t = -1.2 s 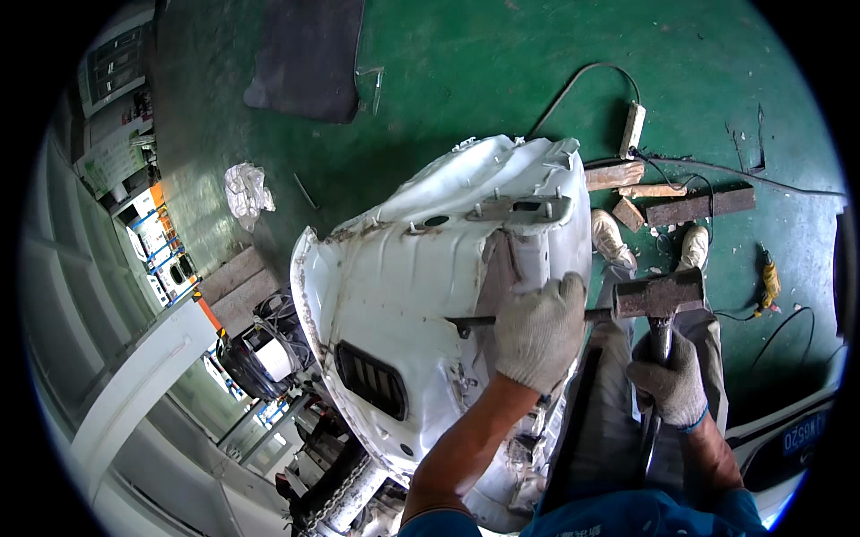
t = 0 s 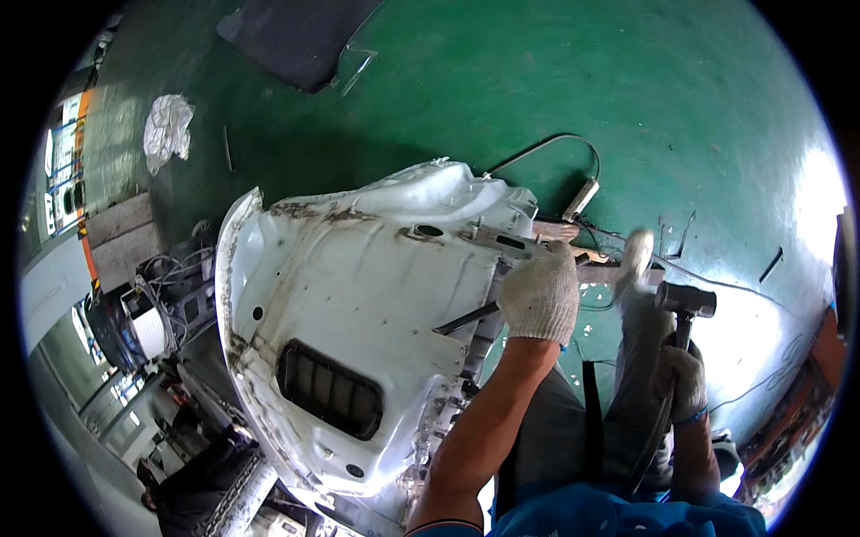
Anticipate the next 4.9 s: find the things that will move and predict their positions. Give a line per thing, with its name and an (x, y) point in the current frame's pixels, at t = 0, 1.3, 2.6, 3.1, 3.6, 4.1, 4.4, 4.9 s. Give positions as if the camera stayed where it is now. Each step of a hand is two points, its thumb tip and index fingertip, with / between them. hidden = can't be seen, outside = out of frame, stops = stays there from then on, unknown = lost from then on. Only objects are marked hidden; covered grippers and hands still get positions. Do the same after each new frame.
flat steel chisel: (486, 310) (479, 336) (474, 315) (460, 319) (457, 319) (459, 308) stops
short sledgehammer: (684, 320) (625, 297) (651, 230) (670, 198) (631, 210) (610, 226) (651, 198) (646, 196)
left hand: (557, 269)/(552, 261) (550, 306)/(544, 298) (552, 277)/(545, 253) (523, 275)/(518, 270) (517, 272)/(513, 267) (525, 267)/(521, 259) stops
right hand: (668, 350)/(666, 351) (621, 337)/(622, 334) (649, 261)/(652, 260) (667, 232)/(670, 235) (633, 241)/(639, 249) (608, 270)/(613, 268) (648, 232)/(650, 232) (642, 235)/(642, 233)

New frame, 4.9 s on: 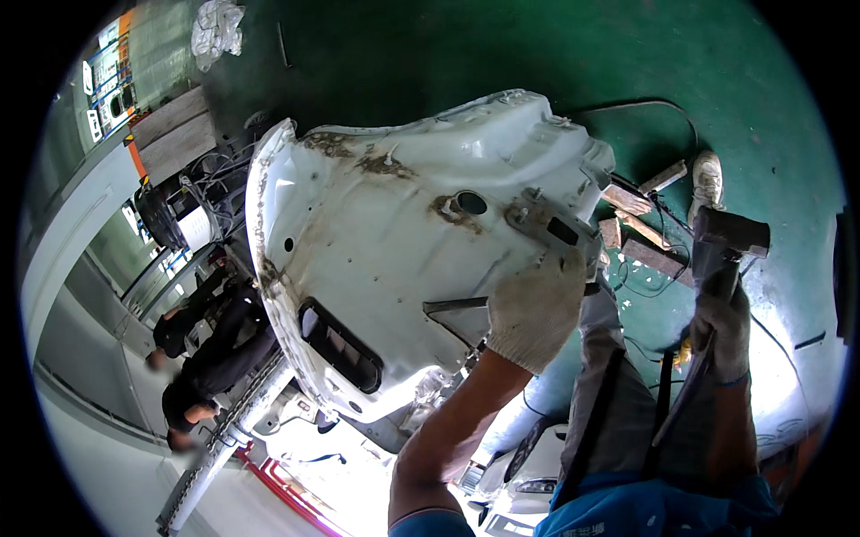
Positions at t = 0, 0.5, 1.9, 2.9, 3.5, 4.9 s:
flat steel chisel: (477, 302) (470, 300) (466, 292) (466, 294) (465, 294) (455, 281)
short sledgehammer: (731, 258) (733, 280) (652, 276) (722, 256) (727, 251) (617, 297)
left hand: (565, 277)/(568, 265) (566, 276)/(562, 264) (550, 265)/(546, 249) (559, 271)/(558, 250) (559, 281)/(554, 270) (542, 263)/(542, 248)
right hand: (705, 299)/(707, 294) (702, 320)/(705, 308) (629, 327)/(634, 319) (703, 291)/(704, 291) (709, 287)/(709, 286) (599, 337)/(606, 332)

